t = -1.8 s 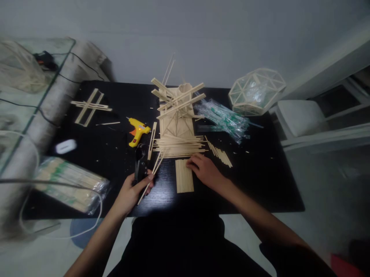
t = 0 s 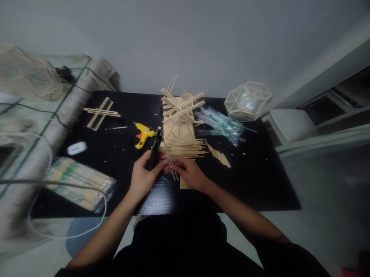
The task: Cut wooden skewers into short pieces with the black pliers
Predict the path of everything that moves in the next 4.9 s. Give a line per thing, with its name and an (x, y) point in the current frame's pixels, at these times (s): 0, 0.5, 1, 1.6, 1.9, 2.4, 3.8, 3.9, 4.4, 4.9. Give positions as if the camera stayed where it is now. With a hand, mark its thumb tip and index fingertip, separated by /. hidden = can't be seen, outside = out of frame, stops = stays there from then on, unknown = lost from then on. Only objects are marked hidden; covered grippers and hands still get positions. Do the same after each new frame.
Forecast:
black pliers: (154, 150) (159, 151) (160, 155) (158, 154) (159, 156) (160, 156) (161, 158) (162, 159) (152, 156) (159, 165)
long wooden skewer: (171, 166) (170, 162) (170, 160) (170, 161) (170, 161) (170, 161) (171, 163) (170, 163) (167, 160) (168, 160)
left hand: (168, 160)/(163, 155) (171, 160)/(166, 156) (171, 162)/(167, 159) (171, 163)/(167, 159) (171, 163)/(168, 160) (171, 163)/(168, 159) (171, 163)/(168, 160) (171, 164)/(168, 160) (148, 165)/(150, 154) (142, 170)/(149, 157)

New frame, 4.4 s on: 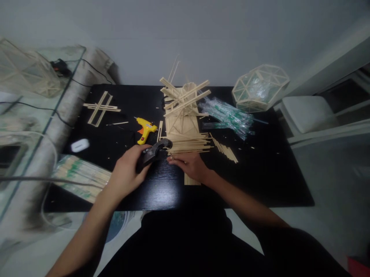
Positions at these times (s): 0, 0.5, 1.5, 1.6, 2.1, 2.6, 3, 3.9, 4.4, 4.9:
black pliers: (154, 152) (161, 162) (163, 160) (162, 160) (154, 155) (164, 168) (174, 168) (176, 167) (176, 167) (172, 161)
long wooden skewer: (170, 156) (171, 156) (171, 155) (170, 156) (189, 170) (189, 170) (189, 170) (186, 163) (190, 168) (195, 166)
short wooden stick: hidden hidden hidden hidden (210, 176) (211, 161) (212, 161) (217, 162) stops
left hand: (150, 162)/(152, 150) (145, 167)/(152, 154) (141, 164)/(148, 161) (142, 164)/(149, 157) (157, 161)/(154, 165) (169, 169)/(164, 176) (176, 171)/(170, 178) (177, 171)/(172, 176) (177, 172)/(168, 180) (172, 166)/(165, 178)
right hand: (170, 162)/(166, 162) (173, 160)/(169, 162) (174, 160)/(175, 165) (173, 161)/(175, 165) (199, 170)/(198, 171) (209, 163)/(210, 162) (198, 165)/(197, 166) (188, 165)/(188, 174) (189, 166)/(188, 176) (191, 164)/(187, 163)

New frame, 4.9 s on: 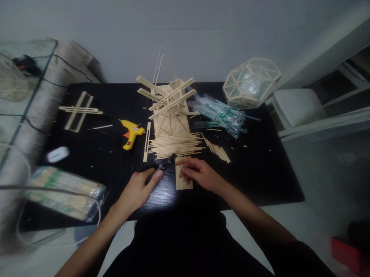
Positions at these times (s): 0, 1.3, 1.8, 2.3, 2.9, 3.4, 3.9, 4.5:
black pliers: (161, 166) (154, 159) (154, 158) (155, 157) (155, 157) (155, 158) (151, 157) (157, 158)
long wooden skewer: (185, 171) (200, 159) (199, 160) (199, 160) hidden hidden hidden hidden
left hand: (161, 172)/(154, 185) (151, 165)/(154, 179) (152, 165)/(155, 178) (152, 165)/(156, 177) (152, 165)/(156, 177) (152, 165)/(156, 178) (147, 164)/(154, 176) (154, 167)/(156, 175)
right hand: (181, 170)/(177, 167) (199, 160)/(198, 158) (198, 161)/(199, 162) (201, 160)/(199, 163) (203, 154)/(199, 154) (205, 154)/(202, 156) (214, 139)/(217, 134) (177, 161)/(181, 159)

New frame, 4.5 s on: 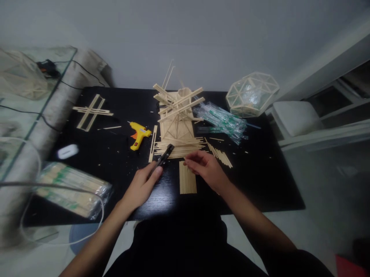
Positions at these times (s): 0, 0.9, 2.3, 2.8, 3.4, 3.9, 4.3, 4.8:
black pliers: (163, 158) (175, 164) (174, 164) (176, 163) (176, 165) (177, 166) stops
left hand: (161, 167)/(161, 176) (174, 171)/(171, 169) (175, 170)/(167, 176) (175, 171)/(168, 174) (176, 172)/(169, 174) (176, 172)/(170, 176) (176, 172)/(167, 179) (176, 175)/(171, 176)
right hand: (184, 162)/(186, 161) (185, 163)/(185, 162) (183, 161)/(183, 164) (184, 162)/(183, 164) (187, 162)/(187, 172) (187, 162)/(191, 174) (187, 163)/(188, 173) (187, 164)/(193, 177)

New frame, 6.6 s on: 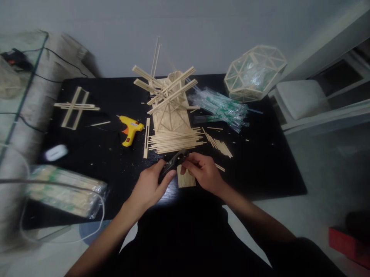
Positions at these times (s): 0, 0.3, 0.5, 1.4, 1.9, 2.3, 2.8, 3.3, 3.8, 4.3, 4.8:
black pliers: (172, 163) (172, 163) (172, 163) (172, 164) (172, 165) (171, 166) (164, 164) (170, 164) (176, 167) (175, 165) (173, 164)
long wooden skewer: hidden hidden hidden hidden hidden hidden (196, 156) (188, 149) (201, 183) (201, 183) (204, 177)
left hand: (174, 170)/(168, 174) (172, 172)/(170, 172) (173, 172)/(170, 172) (172, 173)/(170, 170) (173, 174)/(166, 178) (171, 172)/(167, 181) (167, 169)/(159, 176) (170, 172)/(158, 174) (175, 174)/(162, 174) (175, 174)/(165, 156) (172, 172)/(163, 154)
right hand: (180, 161)/(181, 167) (181, 160)/(183, 174) (182, 160)/(185, 174) (182, 162)/(187, 176) (182, 162)/(184, 175) (180, 164)/(182, 175) (187, 160)/(187, 159) (192, 150)/(187, 151) (188, 152)/(182, 159) (188, 153)/(182, 158) (187, 152)/(187, 163)

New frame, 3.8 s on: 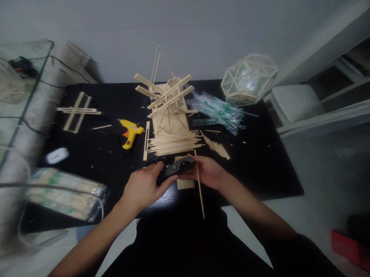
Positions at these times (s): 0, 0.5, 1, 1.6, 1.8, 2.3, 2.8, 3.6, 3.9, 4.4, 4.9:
black pliers: (175, 168) (174, 167) (172, 166) (171, 166) (169, 165) (166, 165) (166, 164) (161, 160) (159, 158) (138, 154) (125, 154)
long wooden skewer: (199, 185) (199, 184) (202, 178) (197, 177) (198, 178) (192, 176) (189, 176) (200, 176) (206, 170) (210, 170) (214, 168)
left hand: (173, 176)/(162, 176) (173, 176)/(164, 158) (171, 174)/(162, 157) (171, 174)/(161, 157) (168, 173)/(159, 155) (166, 172)/(157, 157) (165, 170)/(157, 155) (161, 167)/(152, 167) (160, 163)/(155, 172) (156, 160)/(155, 152) (146, 161)/(148, 160)
right hand: (186, 154)/(180, 161) (187, 155)/(181, 159) (185, 154)/(185, 165) (177, 165)/(181, 167) (178, 167)/(179, 166) (173, 161)/(177, 166) (173, 159)/(177, 164) (191, 148)/(191, 155) (206, 140)/(197, 153) (212, 140)/(198, 155) (214, 146)/(200, 154)

